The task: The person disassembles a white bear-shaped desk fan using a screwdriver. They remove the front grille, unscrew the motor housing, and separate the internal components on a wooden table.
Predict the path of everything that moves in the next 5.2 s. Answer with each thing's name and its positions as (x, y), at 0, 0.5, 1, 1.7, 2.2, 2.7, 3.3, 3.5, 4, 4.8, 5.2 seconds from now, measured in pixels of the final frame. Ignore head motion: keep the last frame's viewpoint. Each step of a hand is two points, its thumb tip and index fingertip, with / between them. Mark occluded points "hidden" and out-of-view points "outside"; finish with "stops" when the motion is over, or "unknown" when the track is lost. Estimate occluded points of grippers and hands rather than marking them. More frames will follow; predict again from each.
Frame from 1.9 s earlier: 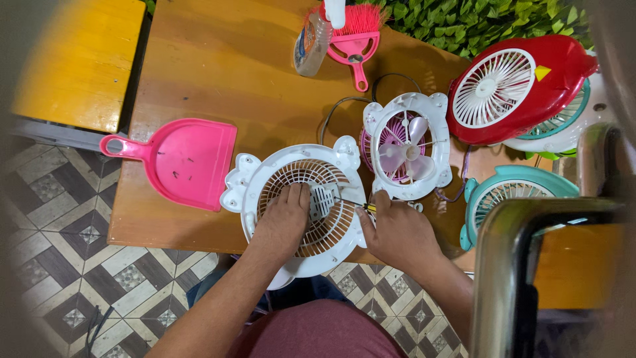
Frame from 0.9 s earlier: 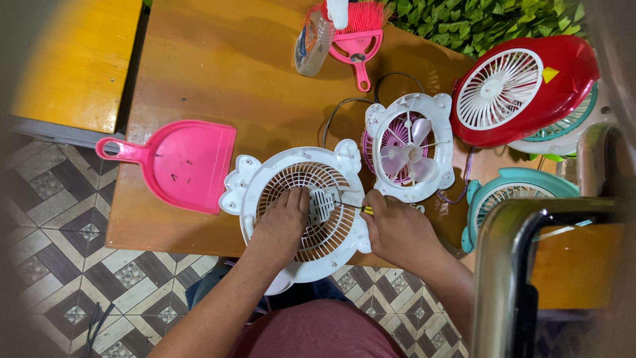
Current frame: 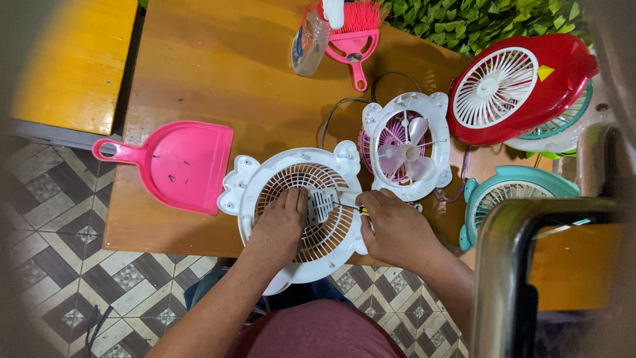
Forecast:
yellow and black screwdriver: (359, 209) (369, 198) (364, 200) (362, 196) (357, 196) (353, 198) stops
right hand: (362, 219)/(364, 205) (366, 206)/(367, 194) (362, 207)/(364, 195) (356, 200)/(372, 193) (355, 203)/(359, 190) (352, 205)/(358, 197) (352, 203)/(356, 192) (354, 202)/(364, 201) (352, 203)/(366, 197) (349, 206)/(351, 186) (351, 204)/(355, 193)

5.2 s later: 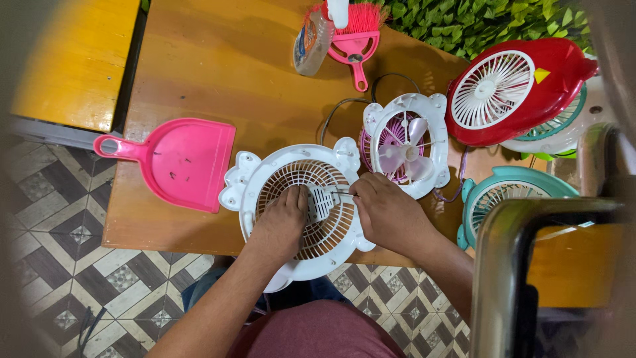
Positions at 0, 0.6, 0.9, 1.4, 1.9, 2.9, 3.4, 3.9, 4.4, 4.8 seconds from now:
yellow and black screwdriver: (353, 194) (353, 195) (356, 194) (360, 189) (362, 190) (362, 191) (361, 188) (365, 194) (359, 218) (350, 222)
left hand: (292, 227)/(301, 189) (291, 225)/(299, 189) (294, 225)/(300, 192) (283, 231)/(280, 200) (281, 230)/(284, 211) (292, 224)/(295, 181) (299, 220)/(300, 188) stops
right hand: (354, 202)/(357, 191) (354, 200)/(365, 196) (353, 202)/(359, 189) (357, 194)/(363, 187) (355, 194)/(363, 185) (357, 194)/(364, 187) (359, 195)/(363, 185) (365, 200)/(368, 187) (362, 224)/(363, 214) (352, 229)/(353, 217)

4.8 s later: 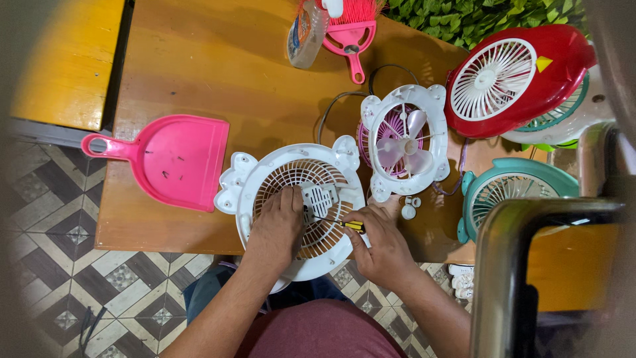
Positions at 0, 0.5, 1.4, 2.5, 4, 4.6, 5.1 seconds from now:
yellow and black screwdriver: (345, 224) (335, 222) (334, 223) (319, 224) (330, 218) stops
right hand: (347, 231)/(347, 218) (337, 231)/(337, 217) (338, 235)/(331, 216) (349, 255)/(336, 229) (322, 226)/(330, 208) (320, 226)/(337, 211) (317, 223)/(331, 201)

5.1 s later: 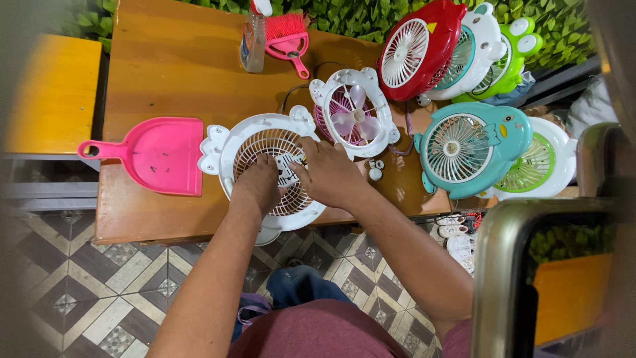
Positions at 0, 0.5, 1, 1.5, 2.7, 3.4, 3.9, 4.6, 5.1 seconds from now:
yellow and black screwdriver: (303, 164) (302, 167) (299, 167) (295, 166) (298, 177) (307, 172) (304, 175) (305, 172) (306, 182)
left hand: (285, 191)/(268, 166) (284, 190)/(268, 163) (284, 191)/(267, 167) (283, 193)/(267, 166) (252, 216)/(251, 238) (253, 218)/(252, 239) (254, 219)/(253, 239) (253, 220)/(252, 242) (259, 217)/(246, 231)
right hand: (295, 168)/(302, 149) (295, 169)/(310, 158) (291, 166)/(303, 159) (299, 170)/(296, 156) (298, 174)/(314, 172) (307, 179)/(315, 167) (305, 178)/(316, 165) (302, 178)/(312, 164) (311, 190)/(319, 181)

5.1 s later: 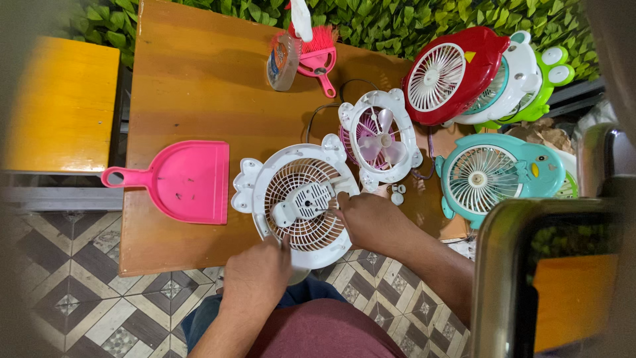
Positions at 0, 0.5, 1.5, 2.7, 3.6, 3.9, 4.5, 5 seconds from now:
yellow and black screwdriver: (336, 209) (341, 205) (349, 188) (335, 186) (334, 189) hidden hidden hidden
left hand: (289, 245)/(273, 255) (305, 228)/(295, 198) (302, 225)/(297, 201) (300, 228)/(296, 198) (298, 224)/(295, 202) stops
right hand: (341, 218)/(349, 208) (341, 212)/(355, 206) (347, 195)/(350, 186) (336, 192)/(346, 183) (340, 199)/(349, 185) (349, 200)/(344, 189) (341, 196)/(349, 185) (350, 196)/(331, 185)

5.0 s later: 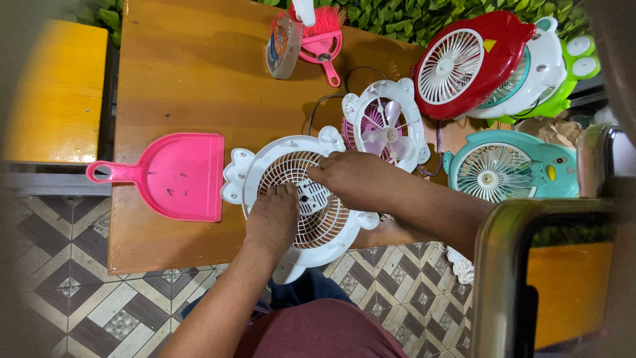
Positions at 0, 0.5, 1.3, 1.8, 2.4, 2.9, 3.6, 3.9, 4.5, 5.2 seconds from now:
yellow and black screwdriver: hidden hidden hidden hidden hidden hidden hidden hidden (405, 173) (408, 213)
left hand: (286, 213)/(284, 192) (287, 211)/(284, 195) (312, 220)/(282, 197) (310, 220)/(282, 198) (312, 218)/(281, 193) (312, 218)/(283, 191) (313, 217)/(284, 189) (314, 217)/(284, 189) (300, 213)/(284, 184) (304, 219)/(277, 193)
right hand: (339, 190)/(319, 178) (343, 190)/(332, 168) (312, 185)/(328, 173) (313, 179)/(324, 168) (314, 182)/(329, 171) (314, 184)/(324, 171) (323, 184)/(323, 175) (322, 184)/(320, 172) (405, 178)/(402, 170) (408, 218)/(409, 212)

